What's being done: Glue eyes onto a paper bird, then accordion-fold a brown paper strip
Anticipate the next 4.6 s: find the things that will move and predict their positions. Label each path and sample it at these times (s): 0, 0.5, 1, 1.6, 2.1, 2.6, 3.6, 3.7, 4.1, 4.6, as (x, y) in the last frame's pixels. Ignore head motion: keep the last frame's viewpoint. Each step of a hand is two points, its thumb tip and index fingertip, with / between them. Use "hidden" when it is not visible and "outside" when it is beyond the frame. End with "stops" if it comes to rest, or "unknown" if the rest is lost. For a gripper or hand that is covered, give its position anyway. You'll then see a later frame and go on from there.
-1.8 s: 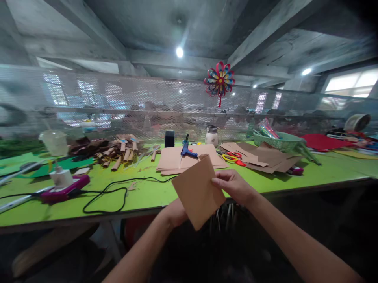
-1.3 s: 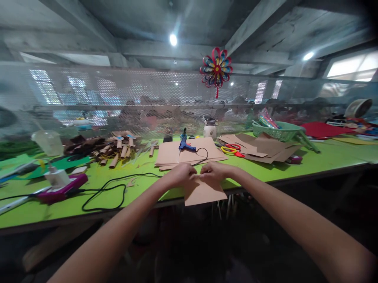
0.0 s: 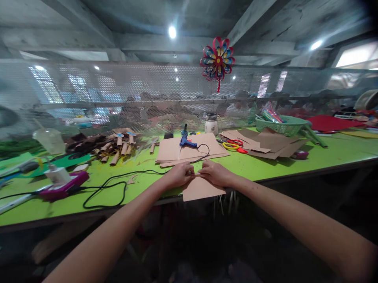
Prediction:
left hand: (195, 175)/(193, 176) (191, 176)/(192, 179) (194, 175)/(191, 177) (187, 177)/(190, 180) (191, 181)/(191, 184) (198, 173)/(194, 177) (203, 174)/(198, 180) (203, 174)/(200, 179) (201, 181)/(198, 183) (193, 186)/(191, 190)
right hand: (200, 175)/(201, 177) (207, 175)/(207, 176) (198, 174)/(201, 176) (214, 173)/(213, 176) (214, 178)/(214, 179) (215, 179)/(214, 178) (213, 170)/(208, 166) (209, 172)/(205, 172) (205, 180)/(205, 182) (212, 181)/(211, 182)

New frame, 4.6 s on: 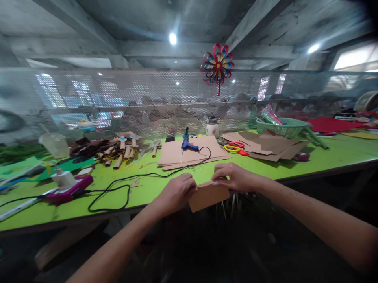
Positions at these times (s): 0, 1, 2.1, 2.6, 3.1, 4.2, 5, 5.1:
brown paper sheet with accordion pleats: (209, 196) (218, 188) (222, 223) (211, 191) (207, 184) (198, 183) (199, 186) (195, 188)
left hand: (196, 188)/(194, 192) (204, 184)/(206, 184) (225, 206)/(241, 212) (189, 172)/(190, 175) (198, 176)/(195, 180) (194, 177)/(193, 178) stops
right hand: (215, 183)/(214, 184) (221, 154)/(216, 163) (221, 192)/(216, 199) (205, 176)/(209, 179) (201, 174)/(202, 175) (201, 175)/(201, 175) (199, 177)/(199, 177) (197, 177)/(198, 178)

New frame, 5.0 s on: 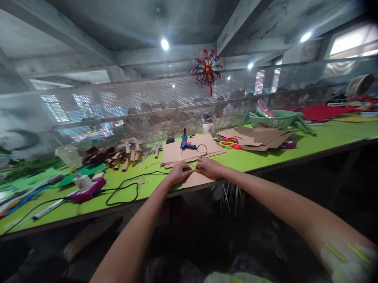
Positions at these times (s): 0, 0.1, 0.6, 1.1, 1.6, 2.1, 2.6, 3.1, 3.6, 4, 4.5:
brown paper sheet with accordion pleats: (197, 179) (194, 181) (197, 179) (196, 178) (198, 179) (201, 177) (198, 178) (198, 179) (198, 182) (200, 183) (199, 187)
left hand: (192, 171)/(191, 173) (192, 171)/(191, 173) (189, 172)/(190, 174) (175, 170)/(182, 169) (191, 171)/(191, 174) (190, 172)/(191, 174) (186, 174)/(187, 177) (197, 165)/(188, 173) (198, 170)/(195, 176) (199, 173)/(199, 174) (188, 182)/(189, 184)
right hand: (196, 171)/(197, 171) (194, 172)/(196, 172) (199, 170)/(199, 171) (202, 170)/(202, 171) (199, 171)/(201, 170) (210, 169)/(210, 170) (210, 171)/(209, 171) (209, 169)/(208, 170) (207, 168)/(202, 164) (202, 170)/(204, 174) (207, 174)/(207, 180)

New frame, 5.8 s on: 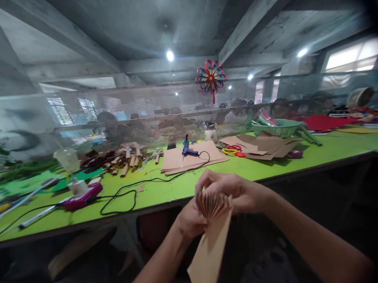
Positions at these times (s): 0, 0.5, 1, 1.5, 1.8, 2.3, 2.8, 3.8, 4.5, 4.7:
brown paper sheet with accordion pleats: (213, 233) (202, 218) (208, 196) (202, 189) (203, 188) (202, 188) (199, 187) (203, 183) (201, 187) (201, 187)
right hand: (225, 220)/(204, 208) (216, 201)/(208, 204) (205, 186)/(206, 188) unknown

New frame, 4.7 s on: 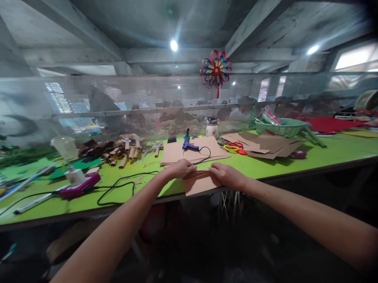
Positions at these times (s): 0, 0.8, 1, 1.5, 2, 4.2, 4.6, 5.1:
brown paper sheet with accordion pleats: (200, 182) (201, 192) (198, 192) (211, 192) (207, 211) (211, 222) (208, 181) (199, 183)
right hand: (214, 174)/(212, 174) (215, 173)/(206, 170) (215, 177)/(206, 161) (213, 185)/(214, 183) (219, 198)/(219, 198) (222, 209)/(212, 203) (208, 175)/(208, 176) (199, 176)/(199, 176)

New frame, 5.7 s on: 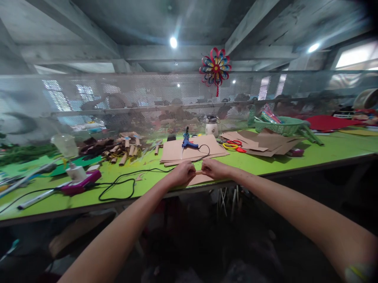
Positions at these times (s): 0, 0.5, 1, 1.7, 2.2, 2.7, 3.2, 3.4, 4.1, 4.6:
brown paper sheet with accordion pleats: (200, 178) (198, 179) (202, 179) (201, 177) (201, 179) (199, 178) (199, 172) (203, 177) (206, 188) (211, 180)
left hand: (195, 173)/(195, 175) (196, 173)/(194, 174) (188, 175)/(193, 177) (188, 177)/(192, 179) (192, 179)/(195, 179) (187, 174)/(188, 175) (189, 167)/(189, 167) (193, 175)/(196, 174) (206, 182)/(208, 177) (202, 179)/(208, 169)
right hand: (203, 173)/(204, 173) (199, 173)/(202, 174) (210, 173)/(208, 174) (213, 174)/(212, 175) (211, 175)/(210, 177) (209, 173)/(209, 173) (208, 164)/(206, 164) (209, 163)/(208, 164) (209, 168)/(207, 167) (212, 159)/(211, 171)

